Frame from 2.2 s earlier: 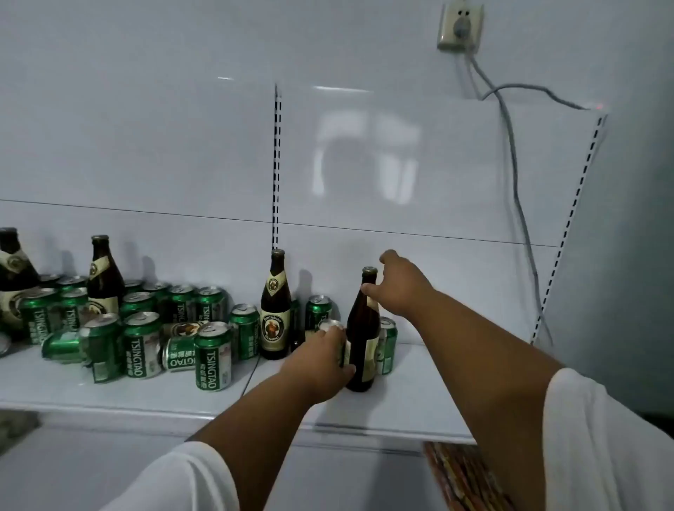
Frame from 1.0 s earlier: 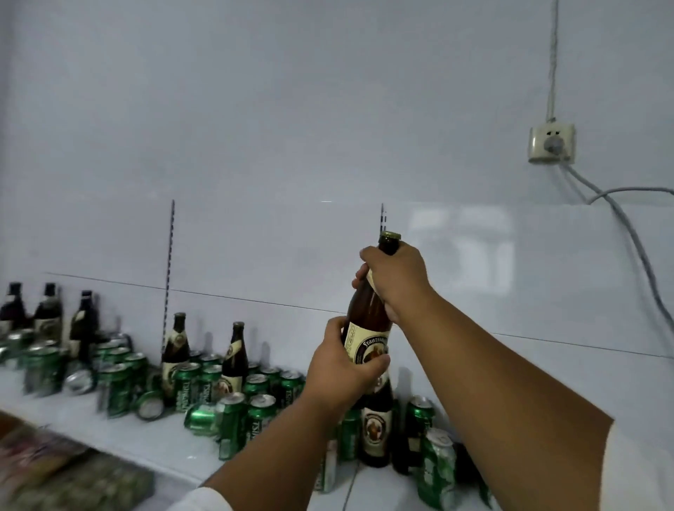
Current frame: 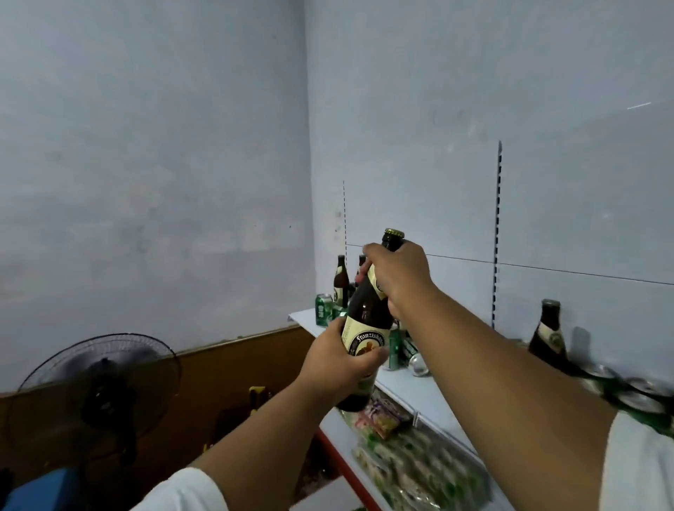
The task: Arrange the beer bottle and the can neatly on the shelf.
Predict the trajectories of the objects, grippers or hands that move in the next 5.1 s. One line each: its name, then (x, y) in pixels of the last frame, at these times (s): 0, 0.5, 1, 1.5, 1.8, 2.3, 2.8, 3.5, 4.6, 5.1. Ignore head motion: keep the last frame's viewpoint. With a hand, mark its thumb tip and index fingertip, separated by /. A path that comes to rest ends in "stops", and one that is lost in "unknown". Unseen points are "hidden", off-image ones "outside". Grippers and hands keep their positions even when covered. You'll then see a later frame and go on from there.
brown beer bottle with cream label: (368, 325) (293, 298) (294, 283) (310, 282) (321, 286) (326, 285) stops
green Snow beer can: hidden hidden (347, 318) (347, 318) (347, 318) (347, 318) (347, 318) (346, 318) (340, 299) (336, 304)
left hand: (389, 351)/(368, 329) (302, 310)/(292, 298) (298, 292)/(294, 283) (311, 292)/(311, 283) (320, 294)/(322, 287) (324, 295)/(327, 288) (315, 297)/(318, 291) (319, 307)/(330, 302) (329, 291)/(335, 291) (357, 298)/(364, 299)
right hand: (367, 253)/(365, 258) (288, 249)/(290, 259) (292, 247)/(292, 254) (301, 253)/(310, 260) (311, 261)/(321, 263) (320, 258)/(328, 258) (316, 276)/(324, 274) (337, 317)/(347, 307) (352, 282)/(353, 286) (380, 303)/(385, 310)

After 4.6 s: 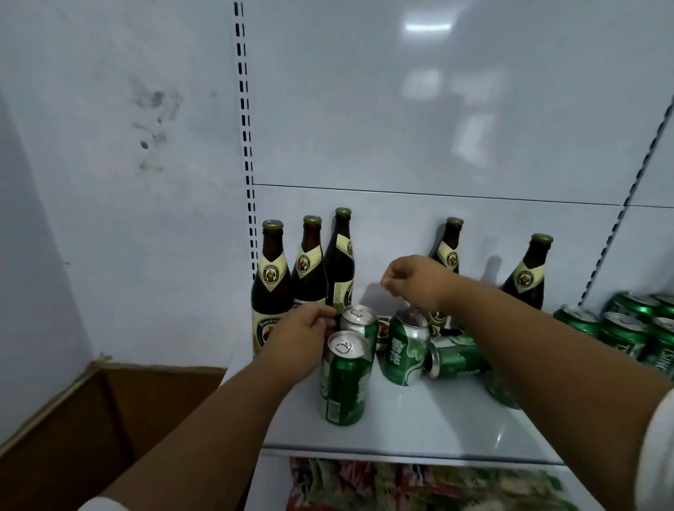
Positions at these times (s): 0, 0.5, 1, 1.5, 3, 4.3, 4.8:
green Snow beer can: (358, 329) (368, 343) stops
brown beer bottle with cream label: (383, 329) (383, 329) (387, 326) (387, 325) (404, 283) stops
green Snow beer can: (458, 356) (458, 356) (458, 356) (458, 356) (458, 356) (529, 304) (488, 347)
left hand: (318, 319)/(337, 313) (402, 310)/(398, 305) (392, 313)/(397, 317) (381, 321)/(391, 313) (458, 329)/(449, 327) (508, 332)/(477, 307) (482, 363)/(456, 336)
right hand: (383, 280)/(385, 287) (443, 303)/(443, 311) (455, 327)/(444, 317) (453, 314)/(450, 314) (498, 302)/(480, 306) (495, 278)/(494, 275) (486, 332)/(474, 329)

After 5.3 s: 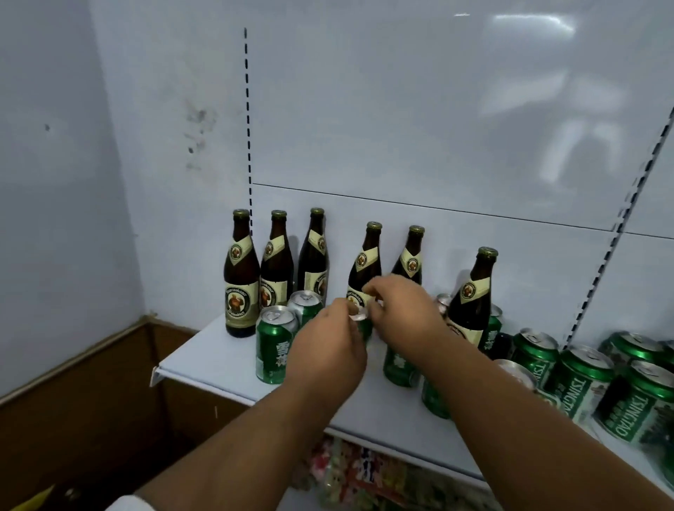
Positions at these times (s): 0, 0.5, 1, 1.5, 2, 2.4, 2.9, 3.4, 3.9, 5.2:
green Tsingtao beer can: hidden hidden (535, 405) (557, 385) (610, 418) (654, 443) outside outside outside hidden
left hand: (358, 318)/(356, 305) (429, 365)/(437, 345) (521, 385)/(535, 363) (536, 373)/(543, 344) (609, 403)/(625, 388) (617, 419)/(647, 402) outside outside outside outside
right hand: (371, 293)/(361, 281) (459, 333)/(449, 327) (540, 418)/(540, 388) (555, 416)/(575, 382) (576, 447)/(611, 412) (613, 456)/(664, 424) outside outside outside outside

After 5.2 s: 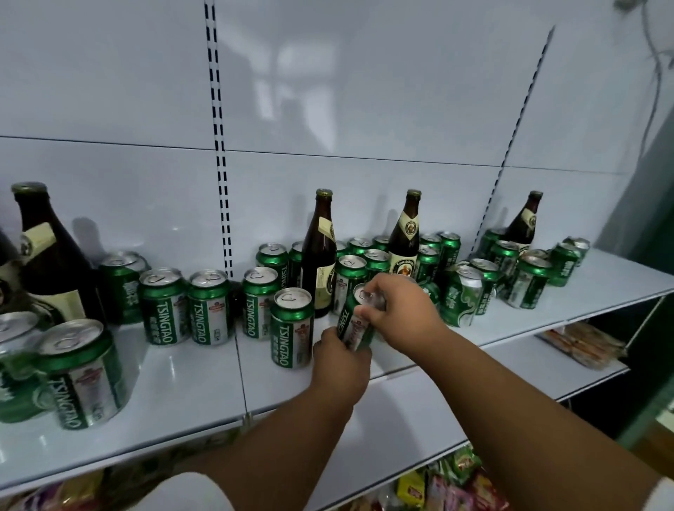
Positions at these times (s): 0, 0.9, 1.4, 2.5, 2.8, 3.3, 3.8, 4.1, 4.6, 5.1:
green Tsingtao beer can: (357, 318) (362, 301) stops
green Snow beer can: (429, 292) (429, 292) (412, 305) (450, 285) (452, 279) (328, 301) (144, 345) (133, 328) stops
left hand: (368, 343)/(354, 334) (397, 333)/(402, 323) (434, 344)/(433, 318) (443, 314)/(450, 316) (434, 301)/(456, 309) (295, 337)/(327, 329) (146, 401)/(155, 387) (170, 381)/(168, 360) (182, 352)/(172, 339) (201, 333)/(183, 320)
right hand: (355, 305)/(365, 291) (428, 273)/(413, 274) (416, 300)/(401, 282) (456, 257)/(457, 254) (463, 234)/(459, 250) (328, 246)/(328, 254) (114, 309)/(142, 296) (110, 302)/(140, 294) (142, 278)/(154, 283) (164, 292)/(153, 260)

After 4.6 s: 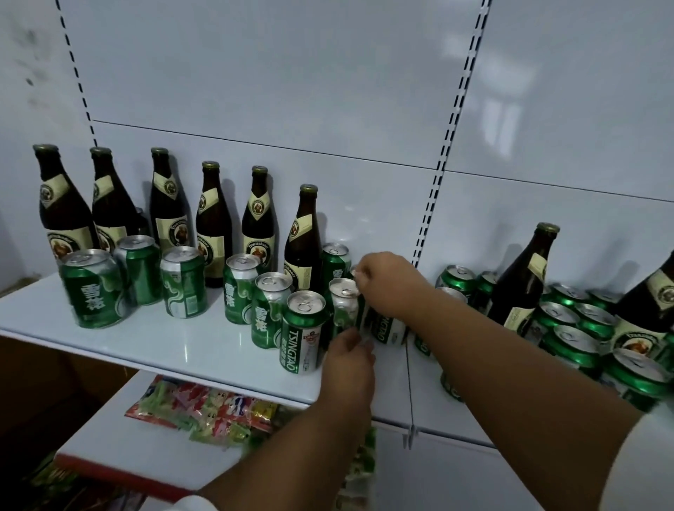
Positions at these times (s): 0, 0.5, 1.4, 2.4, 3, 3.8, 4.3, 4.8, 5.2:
green Tsingtao beer can: hidden (367, 291) (442, 261) outside outside outside outside stops
left hand: (369, 343)/(360, 329) (385, 332)/(370, 315) (425, 299)/(402, 272) outside outside outside outside outside outside
right hand: (358, 272)/(362, 278) (365, 287)/(361, 257) (470, 227)/(473, 219) outside outside outside outside outside outside

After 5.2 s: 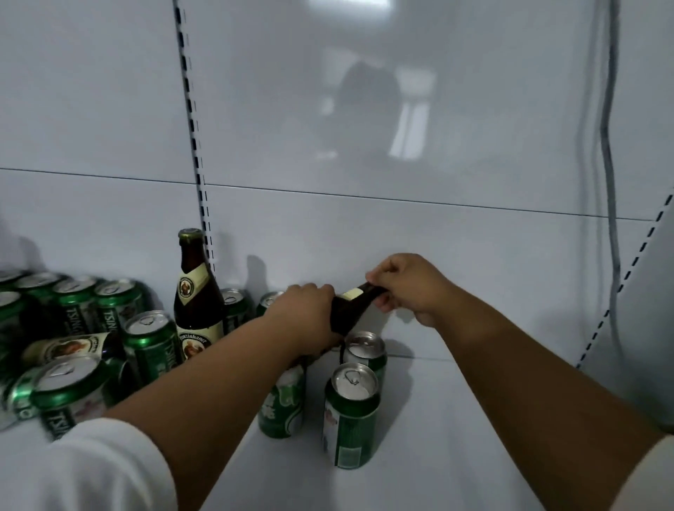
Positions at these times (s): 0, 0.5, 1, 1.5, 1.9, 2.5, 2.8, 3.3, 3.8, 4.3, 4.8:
green Tsingtao beer can: (23, 392) (23, 392) (23, 392) (23, 392) (28, 402) (61, 320) (30, 296) (159, 362) (179, 398) (165, 404) (165, 404)
left hand: (343, 334)/(330, 299) (355, 312)/(337, 288) (234, 313)/(247, 300) (93, 321)/(105, 328) (51, 416)/(101, 368) (42, 338)/(72, 298) (52, 328)/(71, 268) (168, 395)/(178, 337) (189, 420)/(193, 395) (68, 328)/(97, 315) (100, 361)/(128, 338)
right hand: (368, 276)/(373, 282) (341, 242)/(346, 233) (246, 262)/(251, 253) (146, 366)/(139, 360) (124, 332)/(103, 352) (102, 285)/(87, 302) (56, 283)/(64, 260) (166, 354)/(183, 346) (182, 376)/(195, 366) (112, 334)/(119, 333) (85, 311)/(85, 318)

